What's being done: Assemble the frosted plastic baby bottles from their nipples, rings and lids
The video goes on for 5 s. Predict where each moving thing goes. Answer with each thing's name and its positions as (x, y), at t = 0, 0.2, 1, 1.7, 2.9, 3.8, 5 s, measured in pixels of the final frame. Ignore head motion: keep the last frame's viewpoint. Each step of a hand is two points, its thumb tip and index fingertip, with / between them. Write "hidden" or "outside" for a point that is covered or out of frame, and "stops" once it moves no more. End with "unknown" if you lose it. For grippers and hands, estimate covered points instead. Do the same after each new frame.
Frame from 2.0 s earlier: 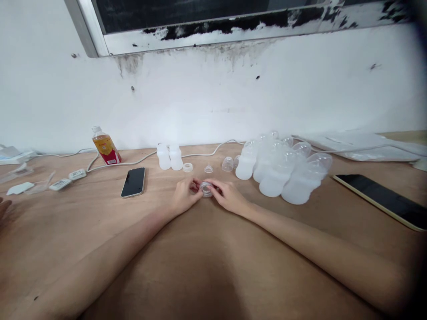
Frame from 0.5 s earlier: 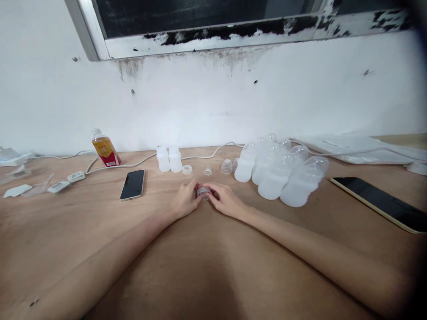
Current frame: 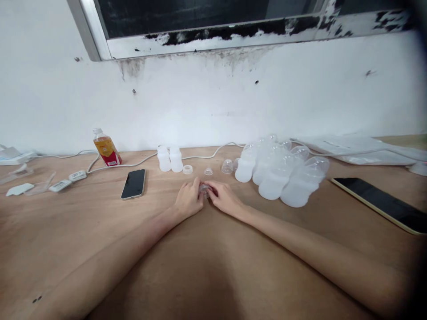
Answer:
frosted baby bottle: (176, 160) (176, 160) (176, 160) (176, 160) (195, 184) (191, 189) (194, 191)
screw ring with nipple: (204, 190) (204, 190) (205, 189) (205, 189) (212, 175) (210, 188) (211, 189)
left hand: (203, 192)/(204, 189) (203, 193)/(203, 188) (202, 192)/(205, 187) (189, 166)/(184, 152) (197, 195)/(194, 176) (194, 190)/(193, 185) (196, 201)/(195, 184)
right hand: (209, 190)/(200, 186) (210, 192)/(200, 185) (210, 191)/(201, 186) (208, 186)/(201, 185) (215, 179)/(214, 168) (210, 191)/(208, 185) (209, 197)/(205, 184)

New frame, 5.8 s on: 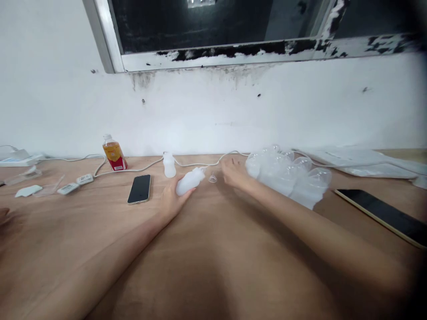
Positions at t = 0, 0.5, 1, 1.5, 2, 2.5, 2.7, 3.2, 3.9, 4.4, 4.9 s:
frosted baby bottle: (189, 182) (187, 181) (188, 182) (191, 186) (197, 193) (200, 197) (200, 203) (203, 205) (211, 193) (235, 185) (249, 186)
screw ring with nipple: (199, 174) (198, 173) (198, 173) (203, 179) (209, 188) (215, 192) (216, 192) (219, 195) (217, 177) (238, 171) hidden
clear dome lid: (241, 173) (241, 173) (241, 173) (222, 183) (223, 184) (225, 189) (225, 189) (229, 191) (220, 170) (240, 166) hidden
left hand: (193, 189)/(185, 177) (192, 187)/(184, 176) (192, 188)/(185, 177) (195, 191)/(189, 180) (200, 199)/(196, 185) (205, 203)/(201, 194) (205, 198)/(206, 204) (209, 205)/(207, 204) (213, 209)/(210, 190) (215, 218)/(214, 204) (215, 218)/(214, 205)
right hand: (225, 174)/(222, 163) (212, 171)/(209, 164) (221, 166)/(223, 165) (229, 180)/(223, 176) (228, 184)/(222, 180) (223, 195)/(219, 184) (225, 194)/(220, 185) (226, 200)/(221, 189) (215, 195)/(217, 177) (232, 185)/(240, 160) (252, 176)/(259, 166)

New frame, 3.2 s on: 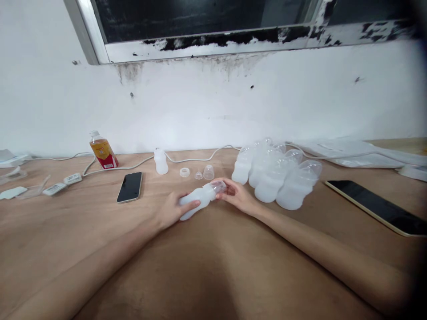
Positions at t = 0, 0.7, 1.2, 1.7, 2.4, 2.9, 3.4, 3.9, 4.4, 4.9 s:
frosted baby bottle: (194, 202) (202, 189) (226, 180) (240, 181) (245, 179) stops
screw ring with nipple: (209, 191) (207, 172) (230, 166) hidden hidden hidden hidden hidden hidden hidden
white screw ring: (185, 172) (185, 172) (185, 172) (185, 172) (185, 172) (185, 172) (187, 175) (193, 197) (193, 192) (191, 189)
clear silicone nipple: (198, 176) (198, 176) (198, 176) (198, 176) (198, 176) (198, 176) (198, 176) (201, 189) (202, 193) (205, 187)
clear dome lid: (219, 187) (210, 165) (230, 161) hidden hidden hidden hidden hidden hidden hidden
left hand: (199, 202)/(198, 200) (204, 205)/(201, 186) (206, 214)/(206, 201) (206, 214)/(206, 201) (195, 216)/(199, 193) (194, 215)/(199, 194) (189, 180)/(189, 177) (196, 203)/(197, 192) (196, 197)/(194, 187) (191, 196)/(190, 188)
right hand: (216, 196)/(212, 184) (205, 191)/(208, 172) (223, 181)/(231, 154) (243, 170)/(250, 160) (204, 214)/(195, 202) (204, 211)/(196, 204) (198, 176)/(199, 174) (204, 188)/(202, 186) (206, 195)/(199, 192) (208, 190)/(205, 185)

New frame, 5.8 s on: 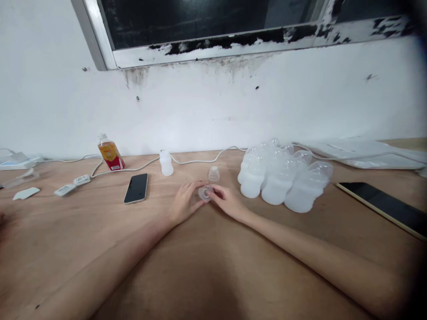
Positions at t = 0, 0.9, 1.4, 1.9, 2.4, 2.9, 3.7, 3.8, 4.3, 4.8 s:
left hand: (207, 200)/(206, 185) (203, 199)/(205, 199) (203, 195)/(205, 193) (203, 194)/(204, 194) stops
right hand: (209, 191)/(203, 182) (209, 198)/(207, 199) (209, 194)/(203, 192) (208, 193)/(203, 194) (207, 194)/(204, 197) (211, 198)/(208, 198) (209, 198)/(204, 196) stops

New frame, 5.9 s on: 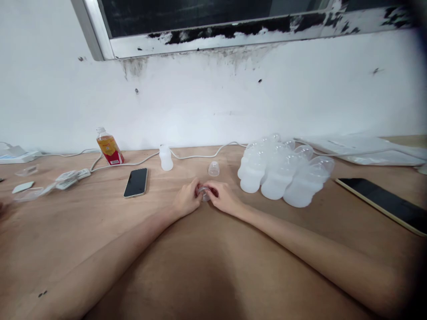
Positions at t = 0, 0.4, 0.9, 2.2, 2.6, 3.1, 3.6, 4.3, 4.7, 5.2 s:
frosted baby bottle: (166, 157) (165, 153) hidden (201, 183) (196, 188) (198, 187) (198, 189) (199, 186) (198, 185) (190, 175)
white screw ring: (204, 192) (207, 186) (210, 179) (213, 177) (210, 186) (212, 184) (211, 187) (210, 186) (210, 184) (200, 169)
clear silicone nipple: (204, 193) (207, 186) (212, 179) (218, 175) (215, 186) hidden hidden hidden (217, 184) (204, 164)
left hand: (202, 193)/(202, 191) (176, 157)/(163, 146) unknown
right hand: (206, 190)/(200, 190) (209, 186)/(202, 181) (214, 175)/(209, 173) (216, 179)/(216, 171) (211, 195)/(207, 182) (212, 180)/(207, 176) (208, 188)/(210, 187) (208, 177)/(213, 193) (223, 168)/(212, 172) (209, 179)/(200, 173)

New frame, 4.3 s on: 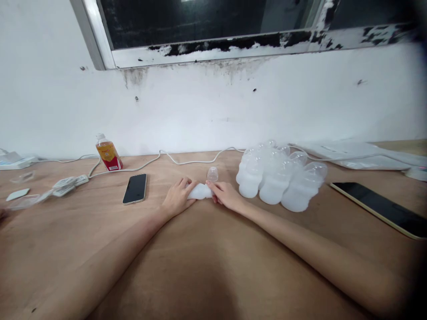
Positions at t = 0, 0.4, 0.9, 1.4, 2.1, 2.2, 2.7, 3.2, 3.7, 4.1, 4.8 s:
frosted baby bottle: (198, 191) (198, 190) (190, 180) (189, 182) (194, 186) (196, 189) (197, 192) (199, 197) (206, 180) (215, 173) (236, 176)
white screw ring: (209, 191) (209, 189) (199, 174) (198, 176) (205, 182) (207, 186) (208, 189) (211, 190) (212, 170) (215, 162) (238, 164)
clear silicone nipple: hidden (216, 189) (203, 169) (202, 170) (209, 180) (213, 185) (214, 187) (218, 187) (215, 164) (216, 155) hidden
clear dome lid: (212, 173) (212, 173) (210, 175) (216, 182) (218, 180) (217, 181) (217, 186) (220, 186) (216, 164) (217, 156) (240, 158)
left hand: (196, 197)/(200, 182) (195, 197)/(199, 182) (195, 190)/(191, 175) (195, 192)/(191, 177) (195, 195)/(195, 179) (195, 197)/(197, 180) (196, 200)/(197, 184) (207, 205)/(202, 195) (212, 191)/(207, 177) (221, 181)/(218, 171) (242, 189)/(235, 174)
right hand: (207, 182)/(212, 198) (222, 173)/(211, 177) (208, 184)/(199, 178) (223, 178)/(220, 179) (225, 178)/(224, 176) (223, 179)/(222, 176) (213, 192)/(210, 181) (216, 195)/(213, 183) (202, 232)/(182, 226) (199, 242)/(181, 244) (200, 242)/(182, 244)

